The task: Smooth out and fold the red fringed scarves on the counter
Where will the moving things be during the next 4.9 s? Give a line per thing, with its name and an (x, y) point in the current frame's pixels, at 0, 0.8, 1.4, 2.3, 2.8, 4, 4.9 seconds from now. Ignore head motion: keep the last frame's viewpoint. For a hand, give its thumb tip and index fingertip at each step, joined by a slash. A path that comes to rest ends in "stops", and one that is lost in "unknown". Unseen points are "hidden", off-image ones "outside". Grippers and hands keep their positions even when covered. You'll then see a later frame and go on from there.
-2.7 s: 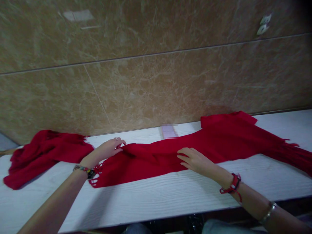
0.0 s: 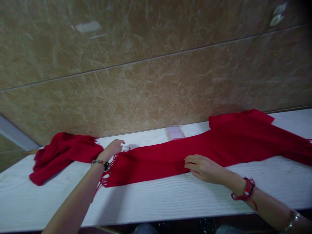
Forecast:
left hand: (122, 148)/(126, 146) (124, 152)/(122, 153) (120, 152)/(120, 150) (124, 150)/(125, 144) (133, 179)/(138, 169) (118, 149)/(124, 151) (108, 180)/(114, 180)
right hand: (190, 169)/(184, 169) (189, 167)/(183, 168) (189, 168)/(183, 169) (188, 170)/(183, 170) (189, 169)/(179, 166) (193, 146)/(188, 147) (200, 167)/(193, 166)

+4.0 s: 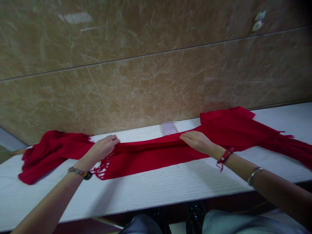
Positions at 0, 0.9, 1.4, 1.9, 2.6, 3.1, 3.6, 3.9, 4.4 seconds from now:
left hand: (113, 145)/(119, 147) (104, 175)/(110, 175) (101, 176)/(108, 178) (139, 168)/(143, 168) (138, 168)/(148, 166) (141, 166)/(144, 164) (127, 173)/(133, 174) (109, 176)/(116, 177) (101, 177)/(107, 178)
right hand: (185, 141)/(180, 141) (191, 159)/(185, 159) (192, 161)/(185, 161) (172, 168)/(170, 168) (168, 166)/(166, 168) (167, 165)/(164, 166) (169, 170)/(167, 170) (158, 172)/(153, 168) (139, 175)/(136, 175)

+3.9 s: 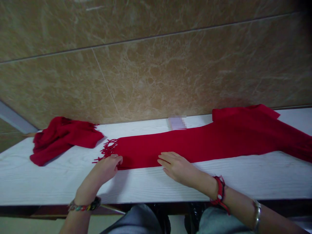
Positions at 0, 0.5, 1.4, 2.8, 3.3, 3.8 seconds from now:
left hand: (113, 166)/(120, 167) (105, 166)/(110, 168) (141, 147)/(140, 139) unknown
right hand: (163, 167)/(158, 162) (143, 168)/(140, 167) (152, 151)/(150, 139) (184, 144)/(181, 131) (216, 142)/(209, 134) (221, 128)/(215, 119)

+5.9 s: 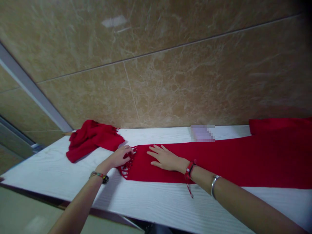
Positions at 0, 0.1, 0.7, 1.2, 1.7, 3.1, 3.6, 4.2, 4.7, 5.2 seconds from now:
left hand: (128, 157)/(133, 156) (124, 156)/(128, 156) (128, 152)/(130, 153) (129, 150)/(134, 150) (129, 159)/(136, 159) (104, 160)/(109, 161) (101, 166)/(108, 167) (108, 166)/(119, 164) (102, 167)/(113, 165) (104, 175)/(113, 176)

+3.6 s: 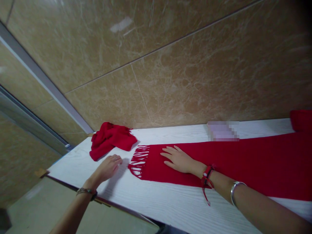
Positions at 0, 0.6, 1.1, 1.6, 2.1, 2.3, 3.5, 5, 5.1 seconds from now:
left hand: (118, 164)/(124, 165) (124, 165)/(134, 163) (119, 165)/(129, 164) (121, 173)/(129, 174) (130, 176)/(134, 182) (144, 174)/(144, 175) (134, 171)/(136, 170) unknown
right hand: (165, 163)/(161, 155) (165, 163)/(161, 155) (165, 163)/(161, 155) (165, 162)/(161, 154) (165, 162)/(162, 155) (165, 162)/(161, 155) (160, 184)/(158, 184) (251, 185)/(233, 161) (267, 185)/(250, 161)

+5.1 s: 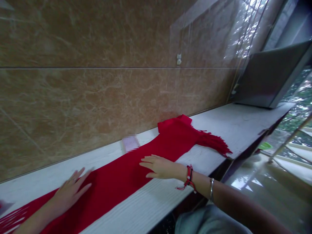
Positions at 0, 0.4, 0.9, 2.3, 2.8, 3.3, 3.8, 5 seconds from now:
red fringed scarf: (129, 172) (132, 171) (131, 169) (176, 142) (172, 144) (169, 145) (168, 143) (182, 137)
left hand: (87, 183)/(91, 172) (118, 160)/(116, 161) (125, 158)/(122, 159) (180, 118)/(180, 118) (173, 120)/(173, 120) (149, 149)/(148, 147) (148, 145)/(150, 141) (170, 130)/(168, 133)
right hand: (146, 178)/(140, 165) (152, 177)/(151, 179) (139, 186)/(140, 187) (202, 133)/(197, 133) (203, 135)/(193, 131) (162, 172)/(158, 168) (160, 165)/(158, 166) unknown

